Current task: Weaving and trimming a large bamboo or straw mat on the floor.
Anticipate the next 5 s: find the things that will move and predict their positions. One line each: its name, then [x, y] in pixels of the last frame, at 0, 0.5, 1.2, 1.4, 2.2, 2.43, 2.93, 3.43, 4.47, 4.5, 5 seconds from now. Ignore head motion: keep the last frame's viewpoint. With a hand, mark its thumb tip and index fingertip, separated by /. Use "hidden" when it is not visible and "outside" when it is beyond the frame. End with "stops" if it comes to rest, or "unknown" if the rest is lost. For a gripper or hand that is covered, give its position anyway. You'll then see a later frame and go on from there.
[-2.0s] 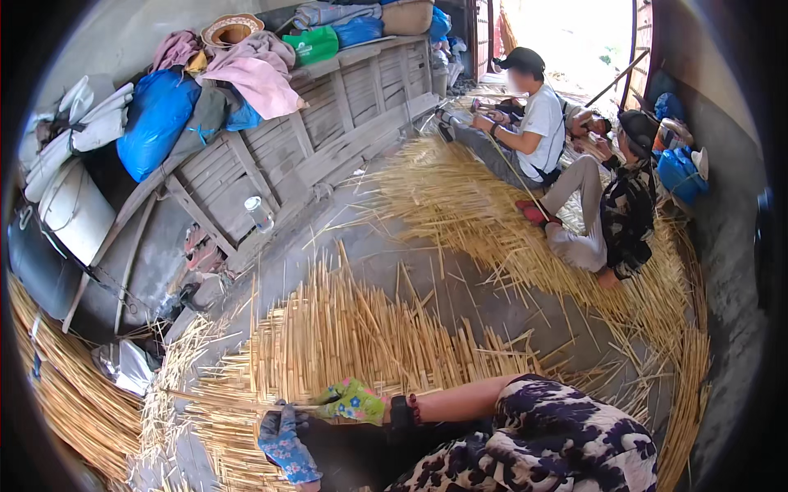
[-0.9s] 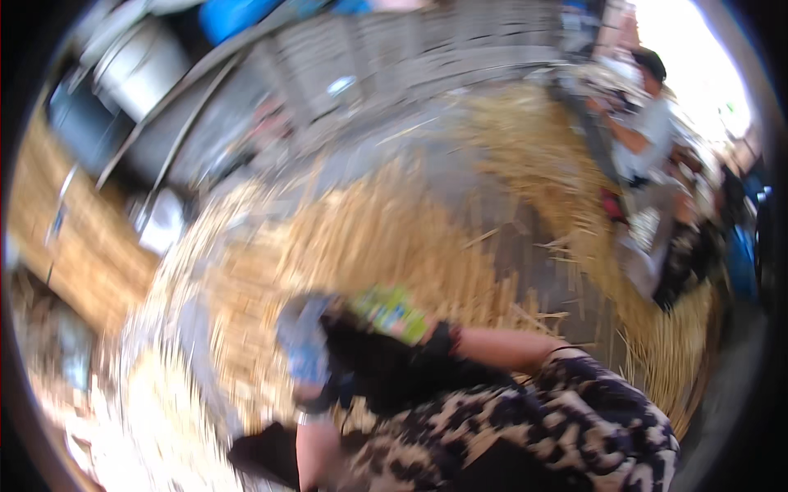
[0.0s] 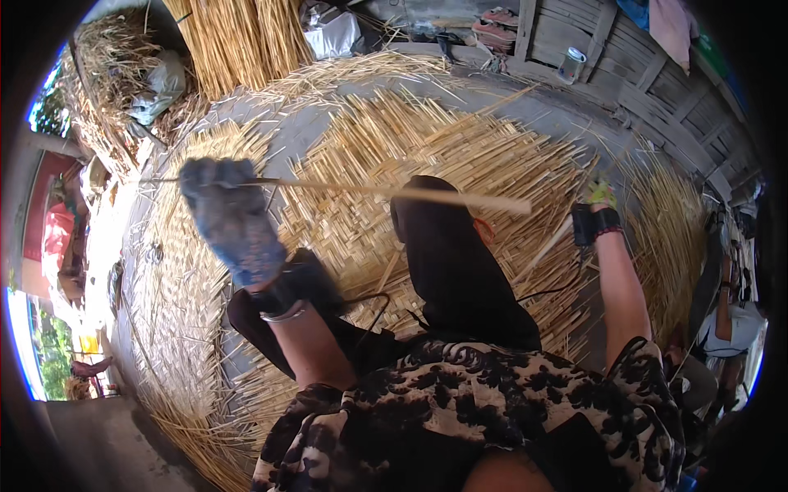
long flat reed strip: [345, 189] [334, 147] [364, 125] [376, 110] [390, 103] [395, 106] hidden hidden hidden hidden hidden
short pale reed strip: [554, 234] [508, 209] [452, 184] stops
left hand: [204, 183]/[196, 170] [292, 157]/[290, 152] [341, 125]/[342, 125] [369, 138]/[368, 136] [385, 145]/[384, 147] [376, 142]/[380, 141] [368, 129]/[381, 130] [393, 128]/[395, 127] [377, 158]/[376, 160] [378, 158]/[376, 160] [387, 163]/[382, 164]
right hand: [597, 172]/[591, 170] [486, 168]/[480, 160] [399, 114]/[396, 119] [419, 111]/[414, 116] [404, 120]/[403, 123] [405, 130]/[405, 132] [408, 128]/[404, 125] [410, 121]/[406, 125] [420, 142]/[423, 138] stops

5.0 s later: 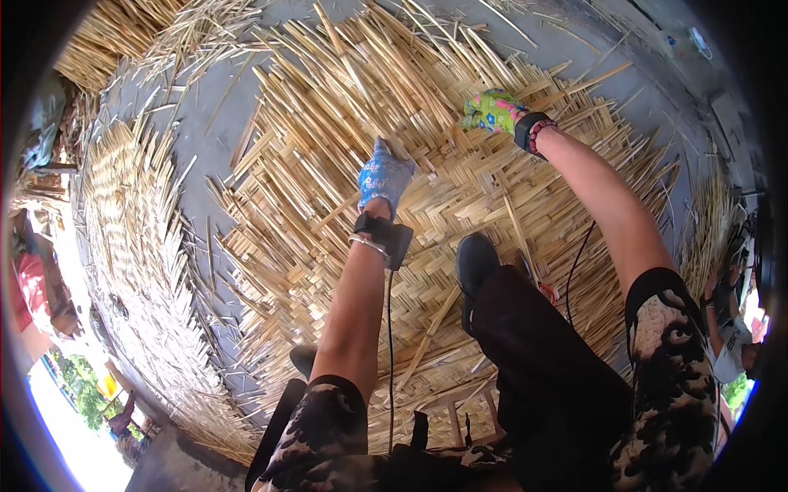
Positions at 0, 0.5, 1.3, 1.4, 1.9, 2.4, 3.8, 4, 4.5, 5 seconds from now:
left hand: [391, 157]/[379, 153] [412, 145]/[402, 150] [398, 149]/[406, 140] [401, 149]/[409, 143] [414, 147]/[402, 147] [419, 143]/[413, 140] [434, 168]/[427, 148] [426, 196]/[418, 179] [315, 214]/[315, 213] [328, 198]/[332, 199]
right hand: [453, 116]/[460, 113] [461, 125]/[469, 116] [442, 171]/[443, 168] [442, 174]/[443, 172] [439, 179]/[437, 168] [452, 170]/[443, 161] [468, 128]/[471, 114] [437, 139]/[421, 126] [363, 197]/[365, 191] [373, 152]/[366, 149]

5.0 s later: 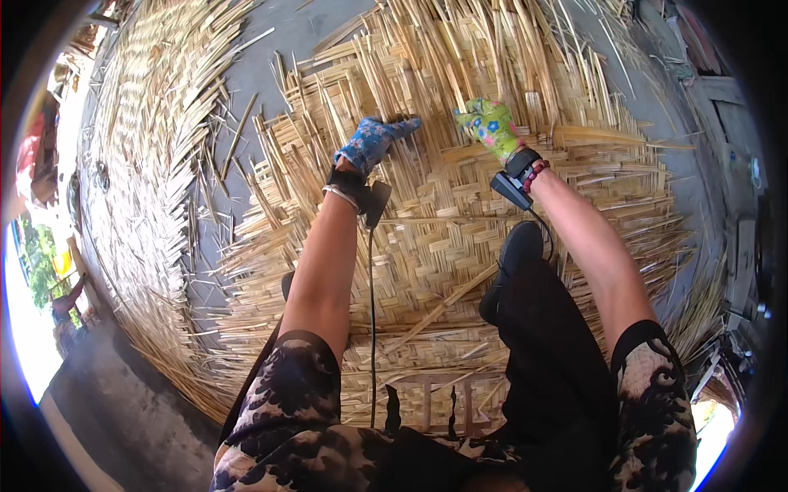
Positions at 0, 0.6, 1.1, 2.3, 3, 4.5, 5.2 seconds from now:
slender tan reed strip: [437, 219] [437, 219] hidden [339, 277] [243, 357] [201, 446] [311, 444]
left hand: [415, 125]/[413, 129] [396, 137]/[401, 120] [435, 192]/[435, 182] [350, 283]/[352, 280] [402, 426]/[395, 387] [267, 474]/[261, 461] [276, 484]/[276, 479]
right hand: [473, 106]/[465, 100] [461, 126]/[449, 120] [477, 182]/[470, 170] [418, 283]/[418, 285] [447, 398]/[438, 384] [312, 480]/[298, 477] [347, 467]/[335, 445]

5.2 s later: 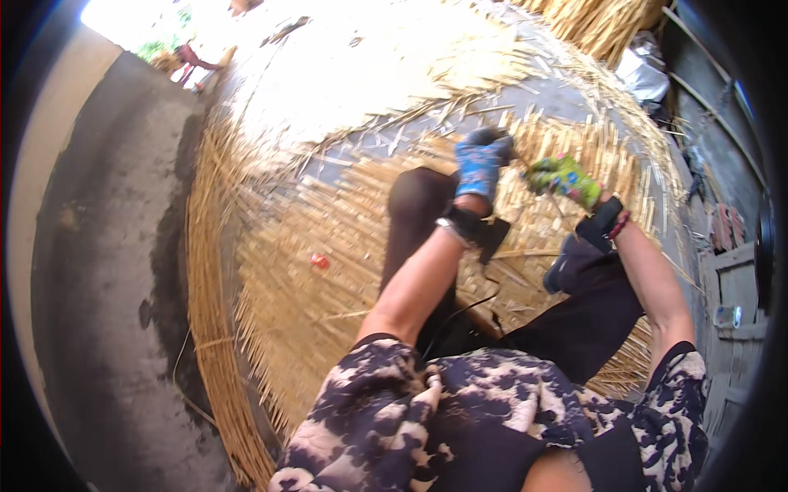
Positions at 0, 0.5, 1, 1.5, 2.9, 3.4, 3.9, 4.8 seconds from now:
slender tan reed strip: [520, 160] [476, 145] [568, 149] hidden hidden hidden [540, 180] [584, 199]
thin split reed strip: hidden hidden [357, 316] [368, 322] [384, 196] [368, 194] [368, 194] hidden
left hand: [508, 137]/[508, 138] [339, 158]/[343, 141] [333, 312]/[333, 318] [383, 325]/[392, 331] [407, 261]/[403, 262] [377, 267]/[373, 269] [350, 235]/[357, 235] [312, 90]/[311, 74]
right hand: [547, 166]/[532, 168] [508, 155]/[497, 159] [573, 157]/[565, 154] [614, 198]/[608, 194] [596, 235]/[583, 228] [580, 222]/[568, 216] [551, 195]/[539, 195] [628, 188]/[607, 176]

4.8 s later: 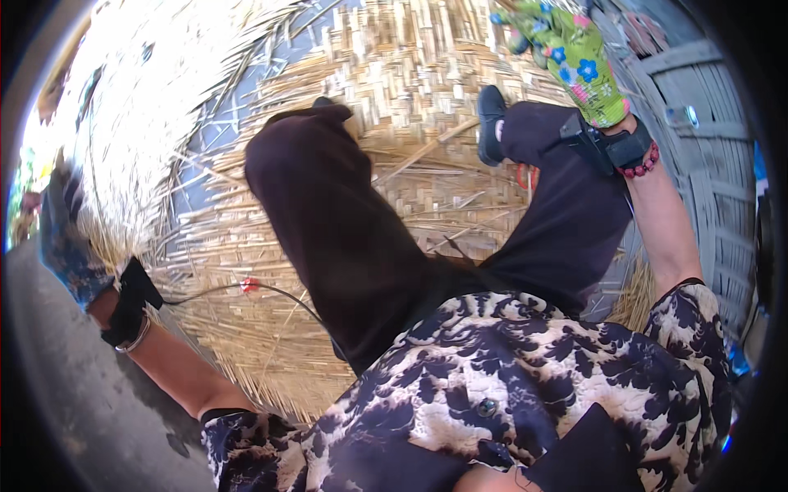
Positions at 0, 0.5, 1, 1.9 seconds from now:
slender tan reed strip: [505, 61] [562, 71] outside outside
left hand: [75, 192]/[65, 174] outside outside outside
right hand: [573, 30]/[531, 19] [616, 145]/[600, 118] [538, 273]/[533, 269] [505, 217]/[502, 209]

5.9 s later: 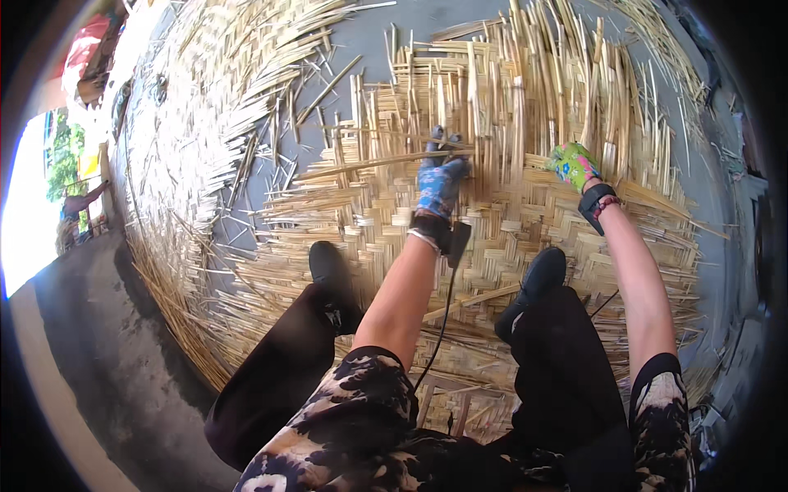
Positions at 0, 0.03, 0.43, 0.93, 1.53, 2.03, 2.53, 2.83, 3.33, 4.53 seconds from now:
slender tan reed strip: [382, 161] [376, 164] [385, 149] [395, 150] [386, 147] [382, 153] stops
left hand: [459, 152]/[446, 132] [453, 152]/[440, 132] [445, 160]/[441, 149] [441, 149]/[440, 145] [435, 147]/[439, 145] [462, 135]/[454, 123] [460, 143]/[457, 131] [434, 146]/[433, 138] [415, 224]/[406, 210] [459, 247]/[435, 218]
right hand: [549, 162]/[555, 161] [545, 161]/[551, 161] [543, 155]/[552, 160] [555, 160]/[559, 164] [467, 160]/[463, 158] [475, 143]/[481, 141] [471, 132]/[471, 132] [471, 140]/[467, 135] [440, 177]/[446, 172] [440, 180]/[451, 176]

